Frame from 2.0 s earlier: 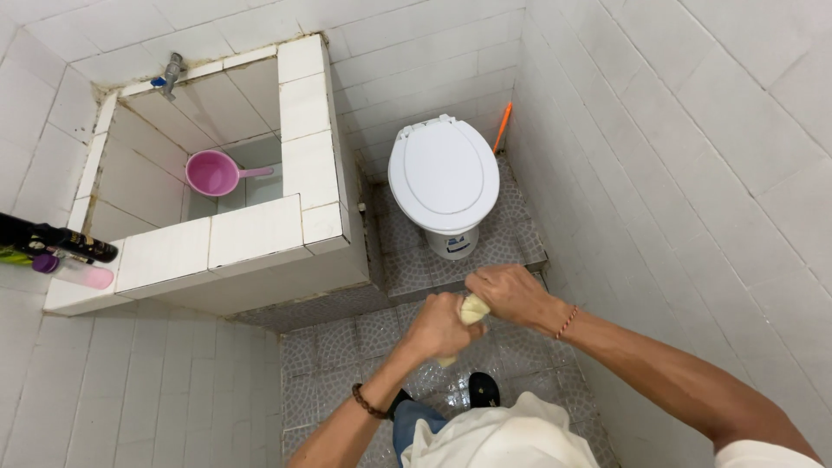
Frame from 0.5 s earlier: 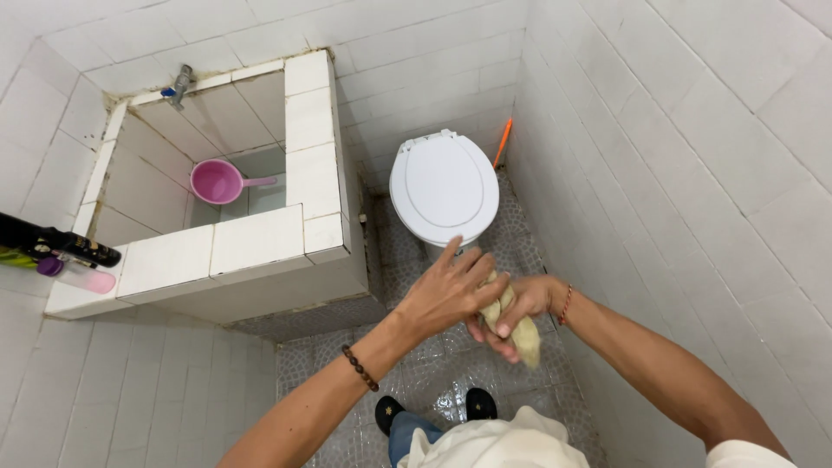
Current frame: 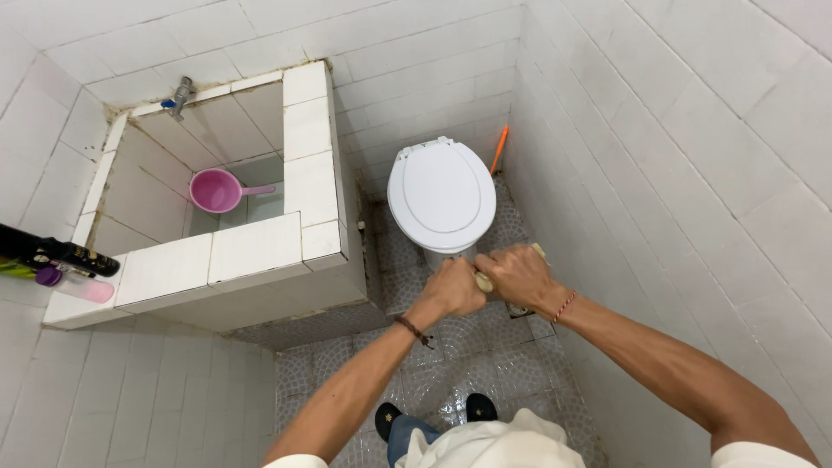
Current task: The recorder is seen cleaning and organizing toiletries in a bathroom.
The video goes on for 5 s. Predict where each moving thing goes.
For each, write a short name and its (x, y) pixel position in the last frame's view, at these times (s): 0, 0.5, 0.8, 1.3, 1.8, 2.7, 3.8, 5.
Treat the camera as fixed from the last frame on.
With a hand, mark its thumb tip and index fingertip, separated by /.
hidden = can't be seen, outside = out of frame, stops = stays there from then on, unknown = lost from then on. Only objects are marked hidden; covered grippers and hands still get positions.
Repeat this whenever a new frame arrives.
yellow cleaning cloth: (485, 281) (476, 266) (451, 280) (499, 337) (474, 260) (430, 274) (457, 257) (384, 283)
left hand: (478, 293)/(469, 292) (485, 293)/(467, 283) (477, 284)/(449, 303) (470, 307)/(452, 298) (479, 286)/(474, 288) (424, 302)/(421, 297) (447, 279)/(445, 281) (375, 287)/(366, 291)
right hand: (491, 280)/(492, 269) (467, 235)/(479, 246) (455, 281)/(461, 270) (513, 360)/(464, 371) (471, 232)/(485, 233) (440, 279)/(435, 262) (450, 236)/(461, 246) (415, 256)/(408, 267)

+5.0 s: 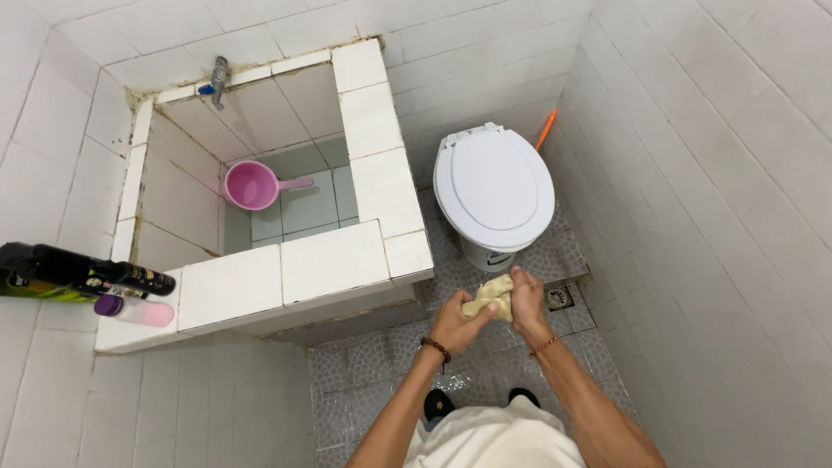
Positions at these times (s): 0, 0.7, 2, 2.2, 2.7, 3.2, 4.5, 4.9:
yellow cleaning cloth: (490, 299) (470, 302) (454, 221) (442, 219) (415, 199) (419, 222) (399, 131) (404, 164)
left hand: (495, 308)/(476, 310) (448, 279)/(469, 286) (463, 219)/(444, 203) (354, 243)/(389, 206) (409, 241)/(400, 226) (414, 243)/(406, 228) (417, 164)/(403, 152) (408, 140)/(386, 129)
right hand: (516, 267)/(508, 279) (512, 297)/(492, 299) (467, 218)/(446, 225) (450, 228)/(431, 232) (422, 213)/(416, 230) (426, 230)/(412, 239) (399, 133)/(391, 150) (401, 184)/(399, 185)

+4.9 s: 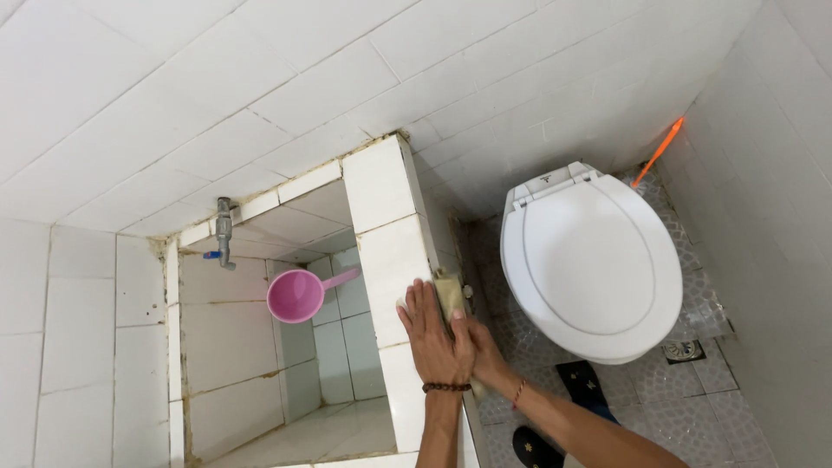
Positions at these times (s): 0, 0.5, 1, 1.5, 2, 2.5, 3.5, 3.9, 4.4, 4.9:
yellow cleaning cloth: (451, 299) (438, 214) (421, 164) (435, 215) (464, 323) (410, 158) (469, 395) outside outside outside
left hand: (453, 310)/(425, 283) (466, 304)/(430, 278) (462, 305)/(432, 279) (448, 306)/(430, 275) (444, 305)/(427, 273) (443, 309)/(425, 278) outside outside outside outside
right hand: (447, 334)/(445, 327) (439, 231)/(440, 252) (420, 173)/(414, 171) (434, 213)/(436, 204) (469, 318)/(458, 306) (416, 176)/(412, 157) (490, 424)/(479, 381) outside outside outside

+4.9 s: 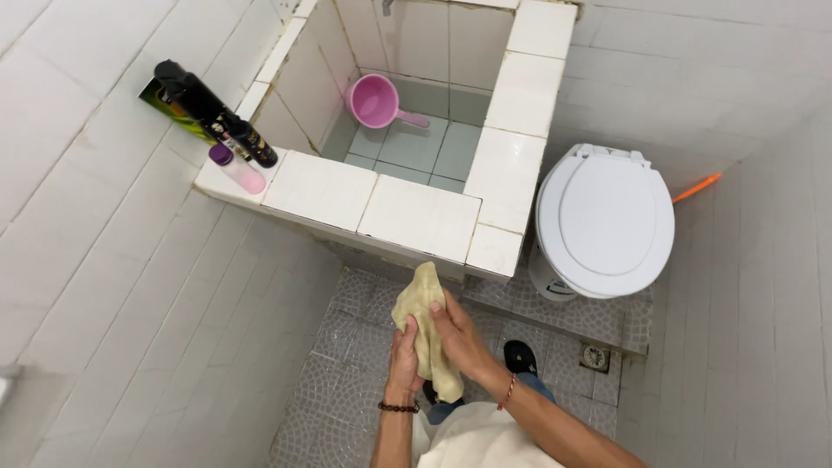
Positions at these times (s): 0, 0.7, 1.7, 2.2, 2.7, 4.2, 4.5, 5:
yellow cleaning cloth: (426, 325) (510, 337) (419, 236) (473, 290) (287, 244) (365, 221) (262, 202) (370, 232)
left hand: (411, 317)/(426, 308) (483, 319)/(489, 300) (428, 240)/(434, 232) (459, 293)/(452, 287) (293, 237)/(288, 236) (348, 208)/(361, 213) (265, 189)/(281, 194) (358, 221)/(372, 227)
right hand: (434, 303)/(427, 287) (527, 323)/(509, 291) (619, 256)/(602, 241) (597, 227)/(582, 215) (540, 217)/(534, 200) (528, 202)/(526, 188) (518, 204)/(513, 192) (511, 208)/(499, 200)

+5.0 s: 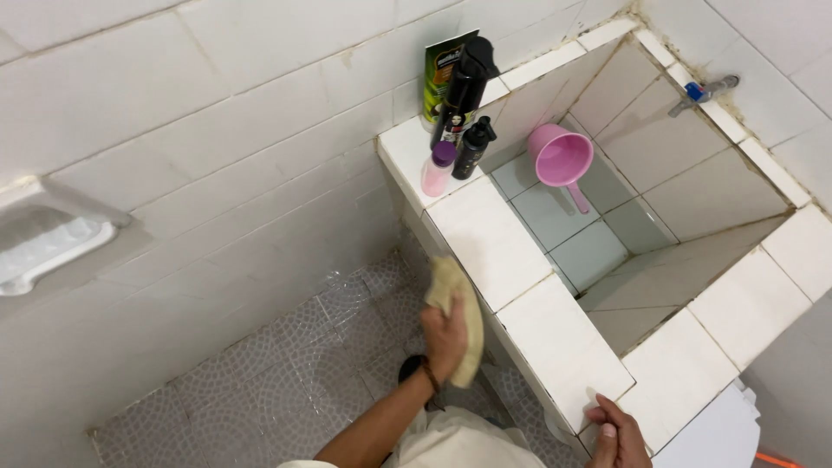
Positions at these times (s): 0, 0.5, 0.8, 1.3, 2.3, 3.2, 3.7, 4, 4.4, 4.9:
yellow cleaning cloth: (458, 312) (442, 300) (483, 345) (493, 389) outside (608, 458) (698, 426) outside (619, 410) (499, 391)
left hand: (457, 294)/(463, 307) (459, 302)/(471, 325) (477, 333)/(482, 338) (518, 402)/(522, 404) outside outside outside outside outside/(485, 437) (430, 465)/(451, 431)
right hand: (613, 427)/(605, 403) (607, 430)/(599, 409) (616, 451)/(611, 430) outside outside outside (670, 447)/(629, 424) outside (601, 436)/(582, 422) (440, 397)/(458, 381)

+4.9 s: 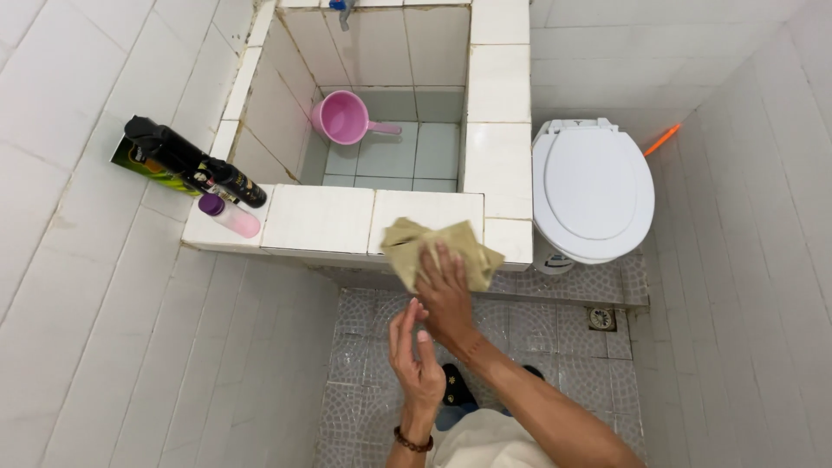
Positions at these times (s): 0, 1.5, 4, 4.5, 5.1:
yellow cleaning cloth: (439, 254) (355, 371) (327, 218) (303, 221) (414, 232)
left hand: (419, 331)/(416, 302) (326, 362)/(338, 348) (330, 221)/(315, 215) (310, 218)/(305, 211) (408, 239)/(399, 224)
right hand: (416, 300)/(413, 278) (367, 355)/(363, 339) unknown

